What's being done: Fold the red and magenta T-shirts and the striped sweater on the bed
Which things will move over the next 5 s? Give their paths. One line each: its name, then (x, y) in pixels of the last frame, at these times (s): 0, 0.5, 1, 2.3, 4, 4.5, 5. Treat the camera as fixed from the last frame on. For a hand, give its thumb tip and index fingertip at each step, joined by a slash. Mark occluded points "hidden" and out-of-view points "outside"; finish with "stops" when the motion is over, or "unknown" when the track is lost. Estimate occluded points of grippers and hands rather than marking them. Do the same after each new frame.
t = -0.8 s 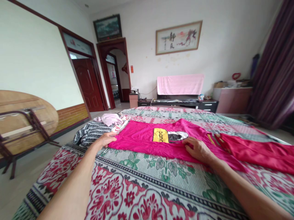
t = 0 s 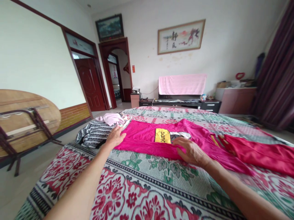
magenta T-shirt: (164, 139) (164, 139) (163, 140) (163, 140) (162, 140) (162, 140) (164, 124)
right hand: (178, 148)/(173, 145) (174, 154)/(169, 146) (188, 151)/(185, 142) (207, 157)/(207, 150) (225, 165)/(219, 161) (233, 156)/(227, 154) (244, 122)/(240, 121)

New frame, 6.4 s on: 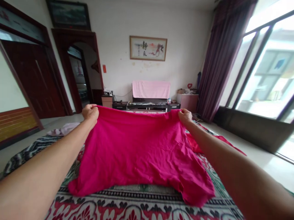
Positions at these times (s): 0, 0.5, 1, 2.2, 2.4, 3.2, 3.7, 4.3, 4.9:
magenta T-shirt: (139, 147) (141, 155) (139, 154) (139, 156) (140, 155) (139, 154) (138, 151) (138, 150) (139, 153)
right hand: (179, 112)/(178, 111) (173, 135)/(170, 133) (175, 153)/(174, 153) (190, 156)/(191, 161) (191, 149)/(197, 159) (191, 153)/(193, 155) (186, 155)/(187, 160) (183, 171)/(174, 156) (183, 154)/(177, 150)

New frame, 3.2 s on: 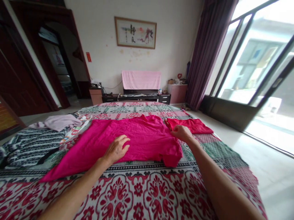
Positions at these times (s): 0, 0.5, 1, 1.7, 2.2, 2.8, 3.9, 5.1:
left hand: (129, 146)/(131, 141) (154, 143)/(152, 147) (152, 138)/(149, 140) (81, 152)/(82, 150) (55, 174)/(59, 168) (52, 164)/(53, 165) (56, 153)/(63, 154) (81, 139)/(76, 142)
right hand: (171, 133)/(173, 135) (166, 135)/(167, 139) (162, 147)/(156, 137) (165, 135)/(161, 132) (153, 139)/(148, 138) (154, 134)/(152, 135) (156, 134)/(155, 134) (96, 152)/(91, 153)

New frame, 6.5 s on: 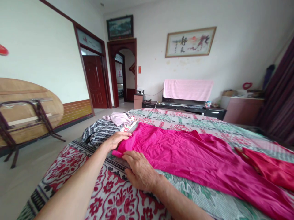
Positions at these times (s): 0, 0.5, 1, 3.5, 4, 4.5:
right hand: (127, 171)/(120, 159) (131, 170)/(122, 164) (145, 150)/(147, 157) (160, 147)/(161, 153) stops

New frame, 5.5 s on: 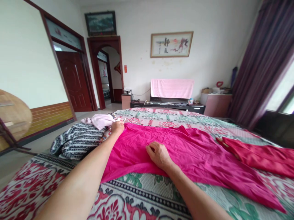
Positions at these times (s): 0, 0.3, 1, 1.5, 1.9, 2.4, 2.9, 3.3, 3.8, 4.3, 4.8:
right hand: (149, 146)/(151, 154) (149, 147)/(150, 153) (149, 147)/(151, 153) (149, 146)/(151, 153) (147, 148)/(147, 154) (122, 170)/(120, 171) (130, 151)/(127, 157) (134, 147)/(131, 146) (147, 144)/(144, 142) (149, 146)/(145, 144) (147, 147)/(143, 146)

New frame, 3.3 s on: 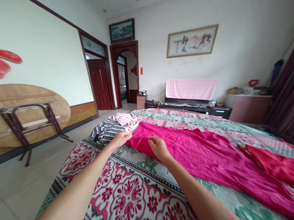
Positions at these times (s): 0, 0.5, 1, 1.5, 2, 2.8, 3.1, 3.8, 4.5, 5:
magenta T-shirt: (181, 149) (180, 148) (181, 148) (181, 149) (182, 148) (180, 149) (175, 148) (177, 149) (178, 147) (176, 145)
left hand: (130, 138)/(131, 138) (129, 146)/(134, 143) (128, 138)/(130, 138) (135, 147)/(136, 137) (132, 132)/(133, 133) (129, 139)/(130, 140) (127, 143)/(129, 142) (129, 142)/(127, 140) (131, 136)/(129, 133) (132, 133)/(131, 132)
right hand: (150, 143)/(147, 142) (161, 142)/(159, 140) (163, 144)/(159, 142) (162, 145)/(157, 143) (161, 144)/(158, 146) (179, 151)/(178, 155) (221, 157)/(217, 161) (225, 171)/(221, 169) (235, 157)/(229, 156) (220, 149)/(217, 149)

